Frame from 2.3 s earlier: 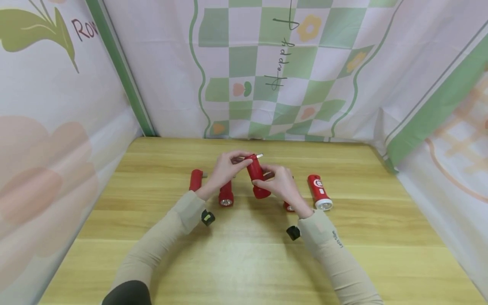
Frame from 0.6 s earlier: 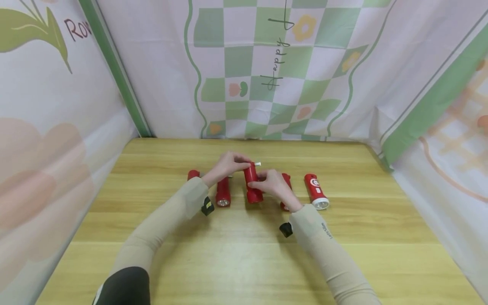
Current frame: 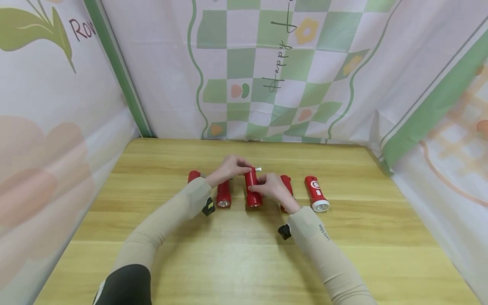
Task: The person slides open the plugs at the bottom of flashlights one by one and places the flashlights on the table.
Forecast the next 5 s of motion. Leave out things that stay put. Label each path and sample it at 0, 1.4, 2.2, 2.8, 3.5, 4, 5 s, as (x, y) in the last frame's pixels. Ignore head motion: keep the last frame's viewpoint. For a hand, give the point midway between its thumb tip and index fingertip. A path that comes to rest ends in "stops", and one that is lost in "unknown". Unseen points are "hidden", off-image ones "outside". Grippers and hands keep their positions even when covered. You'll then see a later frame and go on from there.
left hand: (262, 169) (263, 172) (264, 174) (265, 174) (262, 169) (267, 162) (290, 172)
right hand: (261, 187) (262, 188) (264, 188) (265, 189) (271, 184) (282, 177) (304, 183)

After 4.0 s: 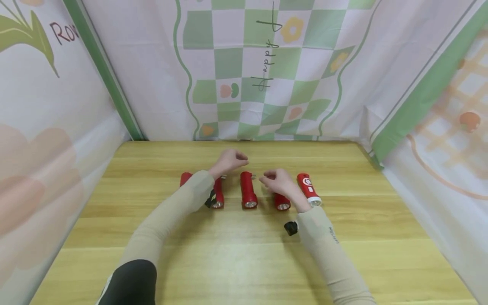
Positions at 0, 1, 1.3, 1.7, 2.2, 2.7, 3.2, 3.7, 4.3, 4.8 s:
red flashlight: (281, 197) (281, 197) (280, 191) (280, 191) (281, 192) (281, 192) (281, 191) (281, 192) (281, 188) (283, 183)
left hand: (259, 161) (281, 170) (283, 171) (286, 173) (288, 176) (289, 177) (289, 178) (289, 178) (289, 173) (288, 166)
right hand: (273, 176) (295, 181) (294, 186) (293, 192) (293, 193) (292, 193) (291, 194) (290, 192) (290, 188) (291, 182)

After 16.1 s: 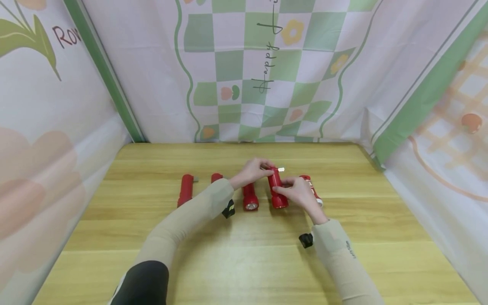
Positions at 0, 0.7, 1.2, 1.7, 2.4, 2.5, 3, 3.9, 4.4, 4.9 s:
right hand: (286, 185) (288, 186) (287, 187) (287, 188) (287, 188) (287, 189) (288, 189) (291, 186) (295, 183) (305, 178)

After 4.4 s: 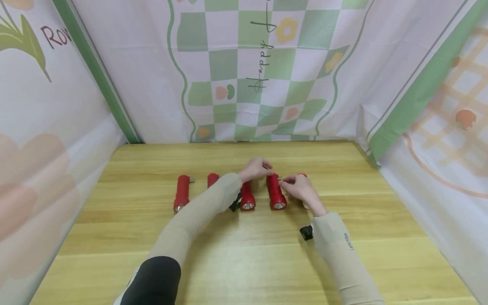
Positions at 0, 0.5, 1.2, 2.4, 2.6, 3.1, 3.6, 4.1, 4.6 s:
red and white flashlight: (305, 179) (305, 179) (305, 179) (310, 188) (309, 187) (306, 185) (308, 186) (307, 184) (307, 180)
left hand: (283, 171) (288, 167) (301, 167) (311, 173) (311, 175) (312, 178) (313, 178) (313, 177) (313, 173)
right hand: (292, 182) (301, 176) (318, 176) (323, 189) (321, 191) (317, 192) (317, 192) (318, 190) (317, 186)

